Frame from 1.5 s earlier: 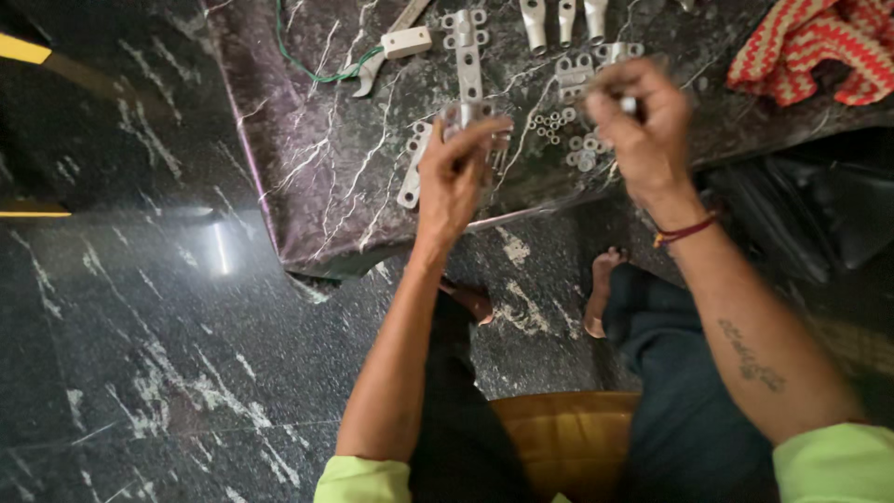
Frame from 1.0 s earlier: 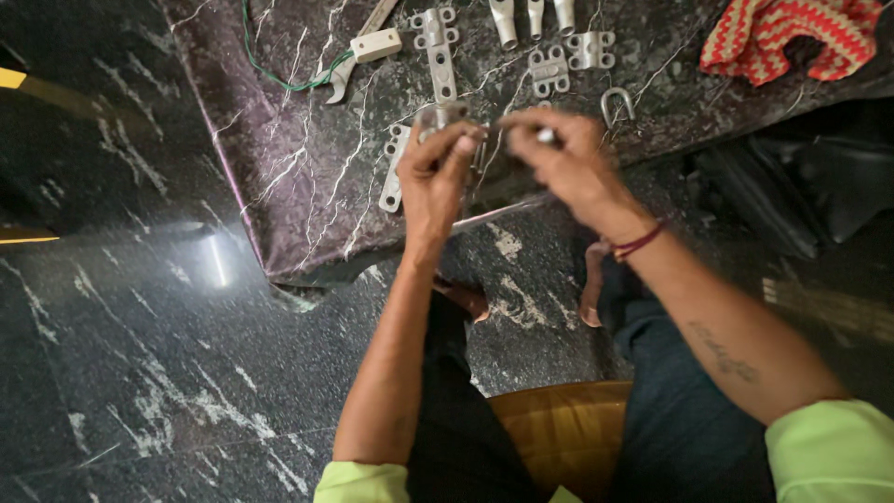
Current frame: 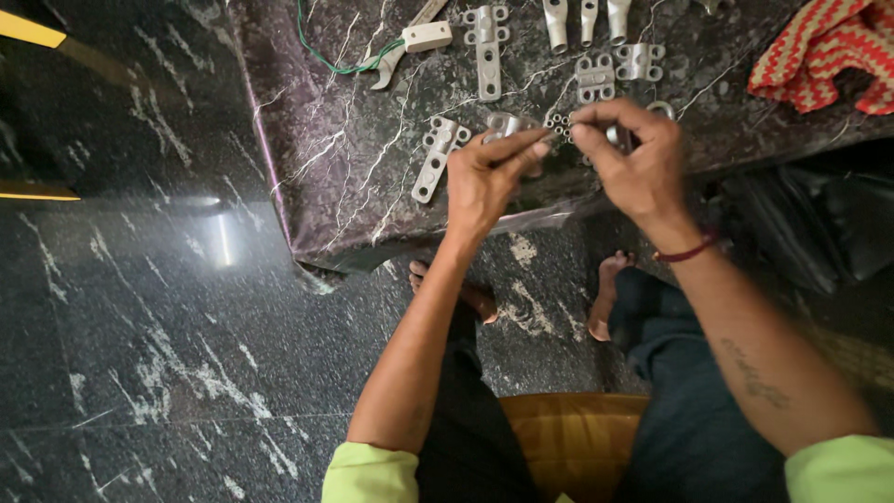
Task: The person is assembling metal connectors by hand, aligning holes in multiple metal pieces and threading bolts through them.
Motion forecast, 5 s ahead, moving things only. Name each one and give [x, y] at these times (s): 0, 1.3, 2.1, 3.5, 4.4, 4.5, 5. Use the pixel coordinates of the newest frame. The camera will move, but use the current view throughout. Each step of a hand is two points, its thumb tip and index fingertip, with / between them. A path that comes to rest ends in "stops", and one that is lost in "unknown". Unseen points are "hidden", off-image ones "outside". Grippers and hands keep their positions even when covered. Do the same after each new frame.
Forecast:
four-hole metal clamp plate: [616, 136] [594, 147] hidden [576, 179] [576, 174] [590, 153] [585, 112]
left hand: [545, 150]/[544, 127] [542, 149]/[542, 125] [551, 154]/[547, 115] [542, 156]/[539, 122] [538, 155]/[537, 129] [532, 149]/[532, 132] [523, 153]/[532, 141]
right hand: [580, 131]/[578, 121] [558, 145]/[559, 122] [559, 143]/[562, 117] [560, 144]/[559, 151] [599, 121]/[564, 155] [624, 105]/[569, 130] [594, 114]/[606, 94]

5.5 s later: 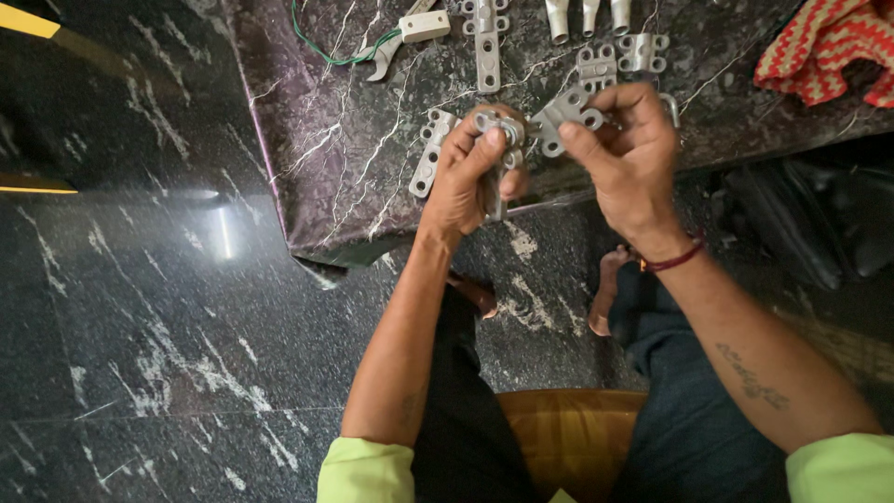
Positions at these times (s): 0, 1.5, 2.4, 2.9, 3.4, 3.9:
long metal connector with holes: [499, 151] [525, 143] [514, 141] [524, 139] [544, 138] [548, 147]
four-hole metal clamp plate: [567, 120] [577, 100] [603, 129] hidden hidden hidden
left hand: [497, 132]/[516, 129] [542, 140]/[538, 116] [531, 135]/[534, 118] [523, 128]/[544, 114] [549, 144]/[547, 117] [545, 148]/[546, 105]
right hand: [570, 127]/[593, 104] [589, 101]/[605, 86] [539, 153]/[545, 120] [548, 142]/[548, 125] [562, 132]/[573, 111] [554, 139]/[551, 127]

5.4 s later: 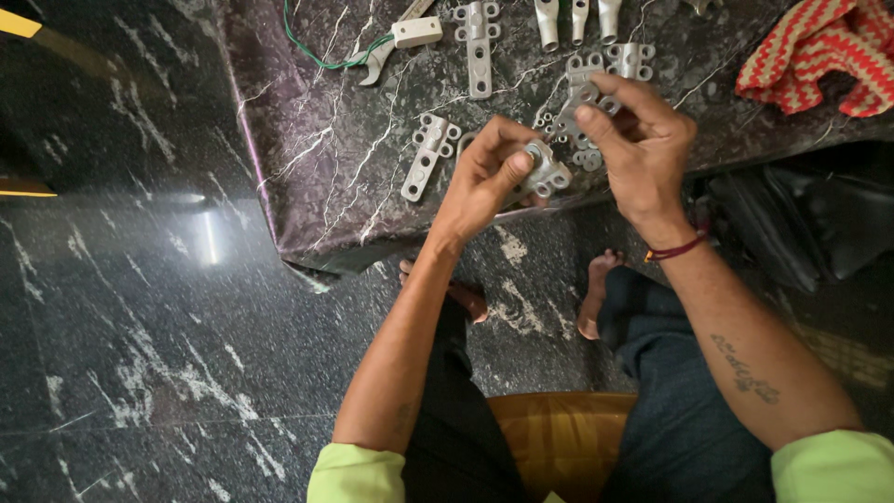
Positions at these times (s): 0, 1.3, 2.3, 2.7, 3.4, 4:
long metal connector with holes: [542, 170] [552, 182] [553, 172] [502, 173] [482, 174] [477, 191]
four-hole metal clamp plate: [584, 108] [564, 123] [553, 122] [518, 120] [483, 115] [494, 128]
left hand: [529, 154]/[537, 144] [552, 165]/[529, 131] [545, 156]/[546, 129] [489, 160]/[525, 144] [474, 161]/[502, 137] [458, 142]/[509, 154]
right hand: [582, 111]/[590, 85] [577, 109]/[582, 97] [598, 105]/[587, 83] [612, 92]/[601, 81] [606, 117]/[607, 110] [599, 138]/[607, 133]

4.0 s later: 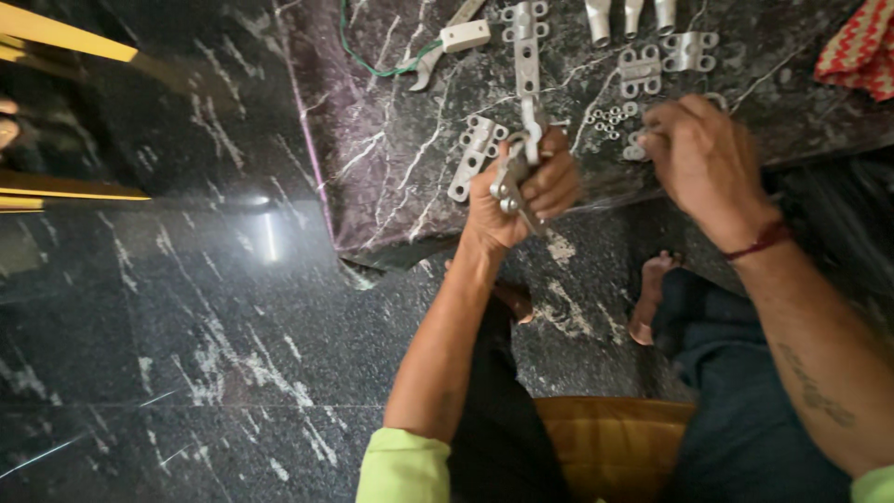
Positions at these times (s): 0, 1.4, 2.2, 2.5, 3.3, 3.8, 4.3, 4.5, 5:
long metal connector with holes: [513, 191] [544, 186] [552, 159] stops
four-hole metal clamp plate: [531, 130] [584, 133] [597, 126] [603, 115] [592, 110] [596, 113] stops
left hand: [495, 145]/[545, 156] [556, 143]/[586, 151] [572, 149]/[574, 144] [578, 146]/[579, 155] [575, 137]/[583, 153] [575, 139]/[583, 153] [572, 140]/[582, 150] [574, 139]/[583, 150] [573, 142]/[579, 157]
right hand: [645, 137]/[653, 131] [597, 143]/[601, 138] [608, 134]/[610, 127] [608, 134]/[614, 125] [610, 129]/[606, 111] [606, 132]/[600, 110] [595, 139]/[593, 121] [591, 145]/[592, 128] [588, 149]/[590, 129]

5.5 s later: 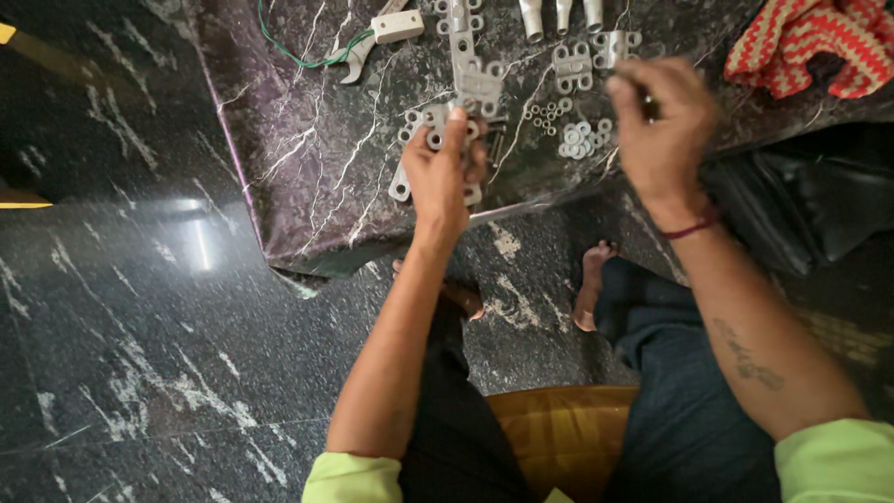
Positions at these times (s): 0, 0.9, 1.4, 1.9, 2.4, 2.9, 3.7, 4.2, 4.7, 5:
long metal connector with holes: [450, 136] [472, 136] [474, 138] [475, 132] [481, 136] [480, 136] [482, 137] [486, 135] [485, 136] [478, 137]
four-hole metal clamp plate: [479, 88] [506, 89] [508, 90] [510, 86] [519, 92] [519, 92] [520, 92] [526, 92] [525, 93] [517, 93]
small hex nut: hidden hidden hidden hidden [545, 120] [533, 114] [519, 122] [518, 121] [519, 120] [538, 114]
left hand: [458, 112]/[469, 117] [480, 117]/[492, 121] [485, 118]/[497, 123] [494, 116]/[499, 111] [501, 120]/[512, 132] [501, 121]/[512, 132] [502, 121]/[511, 138] [505, 123]/[515, 134] [508, 126]/[517, 139] [493, 120]/[504, 127]
right hand: [616, 80]/[615, 67] [577, 97]/[583, 99] [562, 102]/[571, 98] [564, 109]/[578, 109] [562, 105]/[557, 101] [542, 114]/[536, 109] [524, 133]/[525, 119] [522, 127]/[531, 111] [522, 129]/[524, 109] [577, 101]/[577, 83]

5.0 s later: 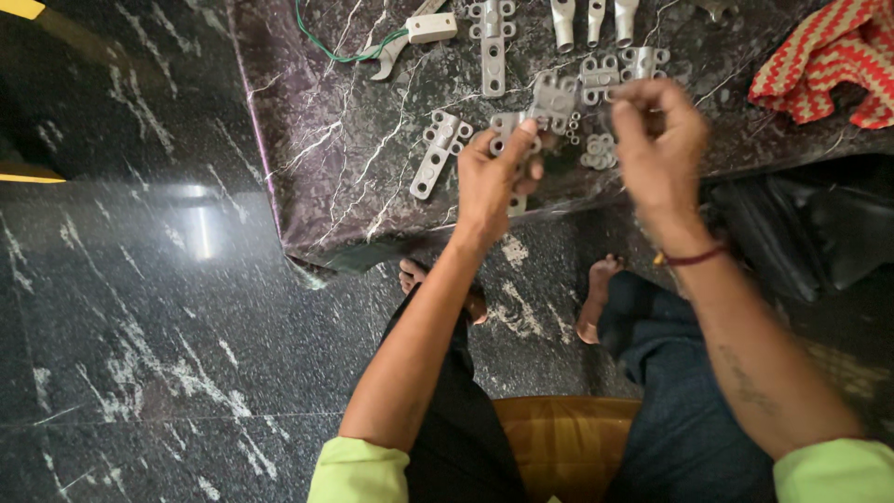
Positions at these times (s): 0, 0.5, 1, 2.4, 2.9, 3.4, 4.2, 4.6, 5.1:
long metal connector with holes: [510, 142] [509, 141] [519, 144] [462, 120] [472, 127] [508, 137] [513, 134] stops
four-hole metal clamp plate: [553, 102] [550, 100] [559, 106] [495, 68] [510, 80] [548, 97] [553, 97] stops
small hex nut: [572, 124] [599, 117] [560, 128] hidden hidden [553, 122] [551, 124] [552, 119] [557, 119]
left hand: [527, 126]/[537, 134] [528, 125]/[540, 132] [542, 132]/[552, 146] [480, 104]/[494, 105] [495, 106]/[507, 120] [534, 125]/[537, 139] [536, 126]/[537, 124] [538, 122]/[542, 137] [537, 123]/[541, 134]
right hand: [611, 113]/[612, 96] [608, 108]/[597, 116] [565, 126]/[564, 114] [537, 180]/[532, 179] [527, 176]/[542, 168] [557, 131]/[561, 112] [553, 133]/[561, 118] [563, 133]/[557, 117] [558, 132]/[569, 113]

